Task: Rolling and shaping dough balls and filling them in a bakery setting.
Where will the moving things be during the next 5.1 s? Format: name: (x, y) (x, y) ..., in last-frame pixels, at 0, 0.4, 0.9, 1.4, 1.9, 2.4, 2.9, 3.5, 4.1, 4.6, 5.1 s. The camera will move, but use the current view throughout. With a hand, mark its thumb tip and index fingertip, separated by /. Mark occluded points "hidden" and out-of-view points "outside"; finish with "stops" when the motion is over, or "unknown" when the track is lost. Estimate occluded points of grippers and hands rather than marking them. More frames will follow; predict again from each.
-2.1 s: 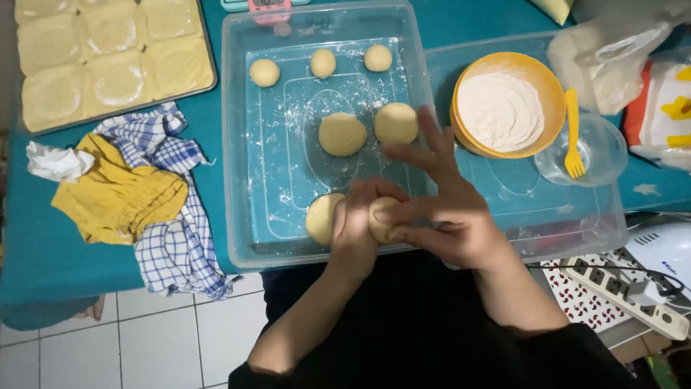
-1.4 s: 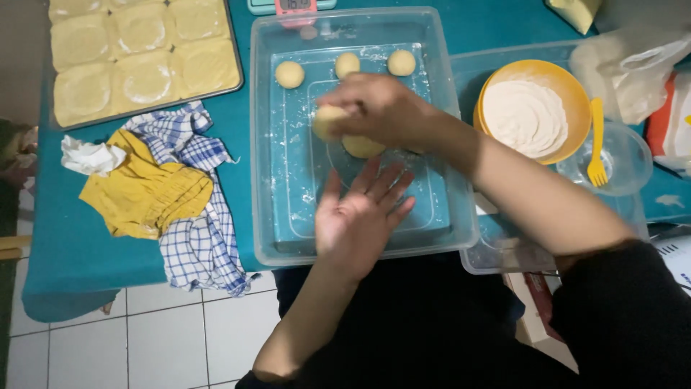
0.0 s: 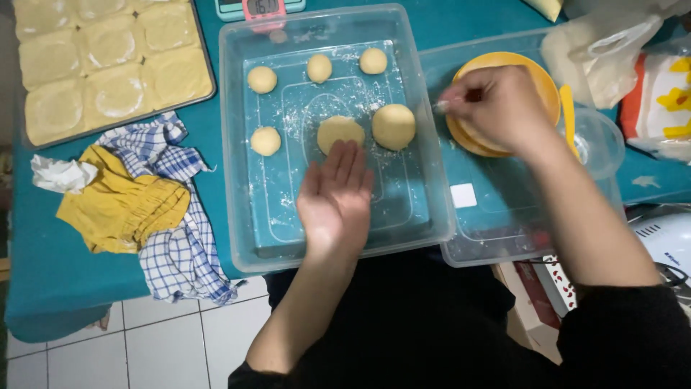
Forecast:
pale yellow dough ball: (340, 134) (340, 134) (340, 134) (335, 140) (346, 52) (396, 66) (445, 107) (432, 167) (445, 128) (463, 138) (439, 173)
left hand: (314, 167)/(343, 142) (319, 156)/(346, 130) (261, 151)/(293, 123) (305, 66)/(309, 67) (326, 57)/(342, 53) (355, 33)/(396, 30) (437, 140)/(426, 76) (435, 143)/(433, 93) (416, 108)/(438, 82) (444, 150)/(443, 124) (424, 149)/(467, 98)
right hand: (445, 112)/(448, 105) (345, 107)/(330, 87) (302, 200)/(279, 141) (340, 142)/(329, 134) (345, 55)/(346, 28) (428, 76)/(436, 44) (453, 114)/(460, 99) (448, 169)/(458, 117) (450, 151)/(468, 106) (467, 138)/(475, 121) (460, 172)/(474, 115)

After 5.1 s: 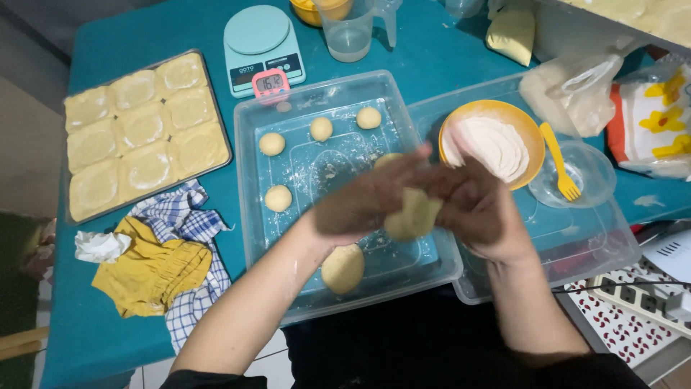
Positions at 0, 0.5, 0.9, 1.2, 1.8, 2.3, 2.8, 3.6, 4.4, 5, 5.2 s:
pale yellow dough ball: (411, 214) (422, 166) (408, 222) (428, 189) (404, 244) (407, 182) (406, 179) (458, 190) (370, 215) (370, 247) (376, 244)
left hand: (395, 195)/(433, 150) (404, 167)/(417, 153) (405, 198)/(428, 148) (422, 205)/(424, 171) (410, 229)/(409, 148) (401, 188)/(398, 170) (409, 199)/(405, 174) (255, 135)/(242, 91) (359, 195)/(392, 188) (353, 207)/(380, 186) (341, 218)/(376, 187)
right hand: (435, 211)/(437, 163) (444, 182)/(436, 168) (427, 219)/(421, 191) (441, 187)/(450, 171) (424, 245)/(416, 226) (414, 220)/(432, 165) (419, 202)/(422, 185) (478, 209)/(476, 189) (380, 228)/(362, 199) (384, 241)/(371, 224) (364, 192)/(371, 128)

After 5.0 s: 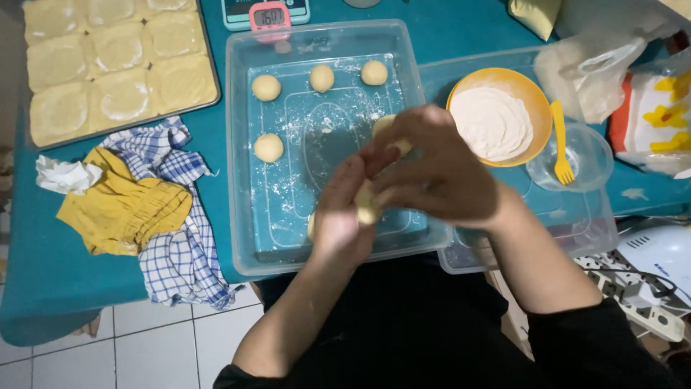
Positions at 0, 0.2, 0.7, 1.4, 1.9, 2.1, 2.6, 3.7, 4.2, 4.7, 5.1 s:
pale yellow dough ball: (367, 203) (373, 200) (384, 195) (370, 191) (384, 193) hidden hidden hidden (375, 150) (346, 181) (360, 159)
left hand: (353, 159)/(384, 141) (340, 169)/(379, 141) (370, 181)/(377, 157) (343, 168)/(384, 148) (356, 152)/(400, 131) (380, 184)/(390, 145) (373, 171)/(390, 141) (367, 176)/(377, 146) (364, 208)/(372, 148) (348, 173)/(377, 146) (357, 193)/(377, 153)
right hand: (384, 197)/(373, 177) (368, 142)/(388, 67) (345, 185)/(357, 81) (387, 198)/(386, 192) (380, 280)/(344, 171) (355, 186)/(361, 77) (369, 182)/(386, 62) (370, 254)/(360, 141) (334, 157)/(347, 48) (332, 171)/(339, 61) (317, 180)/(316, 70)

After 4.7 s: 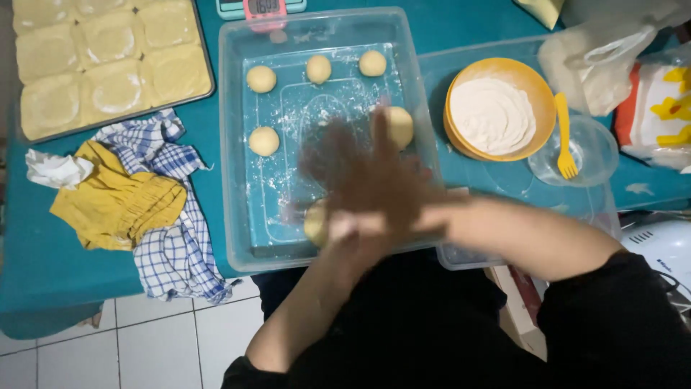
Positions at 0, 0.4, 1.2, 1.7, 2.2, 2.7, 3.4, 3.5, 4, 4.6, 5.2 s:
pale yellow dough ball: (343, 173) (357, 149) (354, 169) (351, 182) hidden hidden (368, 200) (375, 192) (369, 197) (337, 127) (325, 129)
pale yellow dough ball: (395, 126) (395, 126) (395, 126) (395, 126) (395, 126) (395, 126) (395, 126) (395, 126) (395, 126) (395, 126) (371, 135)
left hand: (345, 165)/(376, 138) (354, 185)/(376, 144) (353, 178)/(368, 152) (362, 193)/(358, 139) (332, 220)/(340, 166) (294, 190)/(329, 147) (345, 166)/(390, 148) (352, 175)/(384, 162) (345, 170)/(383, 177) (274, 186)/(313, 147) (267, 187)/(299, 151)
right hand: (328, 163)/(337, 47) (313, 172)/(313, 56) (317, 217)/(292, 137) (319, 177)/(306, 90) (318, 180)/(312, 72) (330, 287)/(286, 196) (368, 208)/(369, 197) (379, 198)/(381, 186) (368, 213)/(370, 204) (336, 136)/(328, 114) (391, 146)/(357, 113)

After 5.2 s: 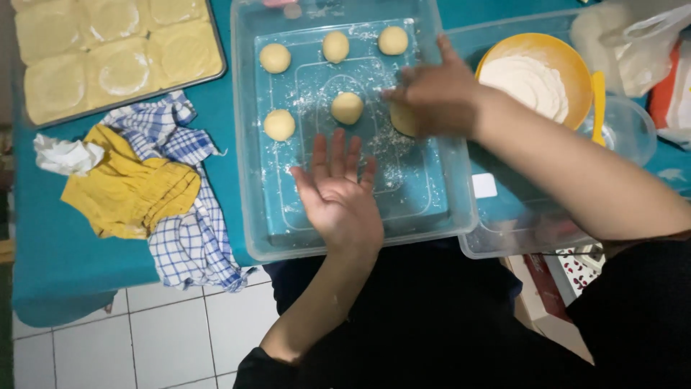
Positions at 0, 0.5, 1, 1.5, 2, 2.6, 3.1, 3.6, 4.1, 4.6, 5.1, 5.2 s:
pale yellow dough ball: (405, 118) (418, 112) (402, 176) (387, 178) (388, 177) (376, 180) (391, 182) (381, 175) (417, 155) (387, 192) (395, 197) (400, 189)
left hand: (290, 173)/(321, 135) (311, 159)/(345, 130) (357, 149)/(389, 136) (342, 161)/(373, 148) (353, 157)/(355, 141) (348, 162)/(371, 148) (362, 167)/(386, 153) (345, 162)/(378, 134) (337, 158)/(358, 125) (359, 176)/(369, 139) (346, 164)/(379, 136) (346, 161)/(391, 144)
right hand: (416, 129)/(380, 94) (421, 135)/(390, 92) (393, 179)/(389, 147) (432, 179)/(405, 183) (506, 123)/(505, 118) (442, 119)/(442, 111) (382, 198)/(365, 170) (381, 201)/(374, 181) (426, 166)/(428, 121) (389, 209)/(376, 188) (386, 223)/(380, 200) (394, 212)/(391, 176)

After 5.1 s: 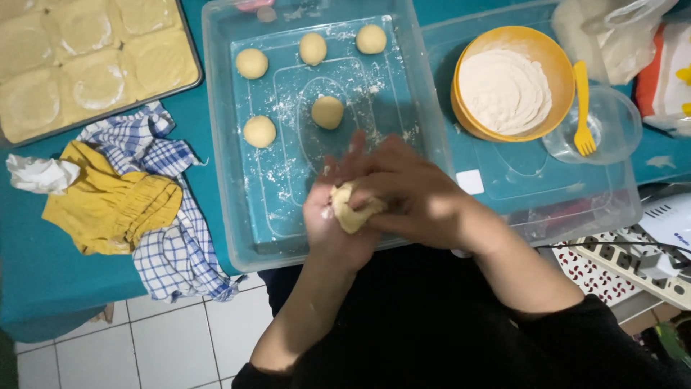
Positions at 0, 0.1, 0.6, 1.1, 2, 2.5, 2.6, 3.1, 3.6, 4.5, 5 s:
pale yellow dough ball: (354, 207) (364, 196) (357, 171) (373, 174) (386, 193) (388, 177) (368, 173) (394, 179) (382, 215) (381, 253) (381, 196)
left hand: (325, 162)/(357, 131) (325, 158)/(371, 139) (327, 154)/(373, 129) (336, 170)/(351, 149) (335, 174)/(355, 130) (379, 188)/(366, 172) (348, 176)/(345, 159) (392, 212)/(344, 130) (342, 205)/(357, 141) (362, 216)/(380, 190) (368, 205)/(377, 167)
right hand: (364, 224)/(355, 201) (373, 211)/(369, 174) (374, 190)/(374, 160) (399, 181)/(415, 157) (411, 192)/(414, 111) (414, 196)/(399, 164) (375, 212)/(381, 168) (406, 182)/(415, 156) (414, 202)/(409, 141) (403, 248)/(399, 230) (408, 238)/(404, 186)

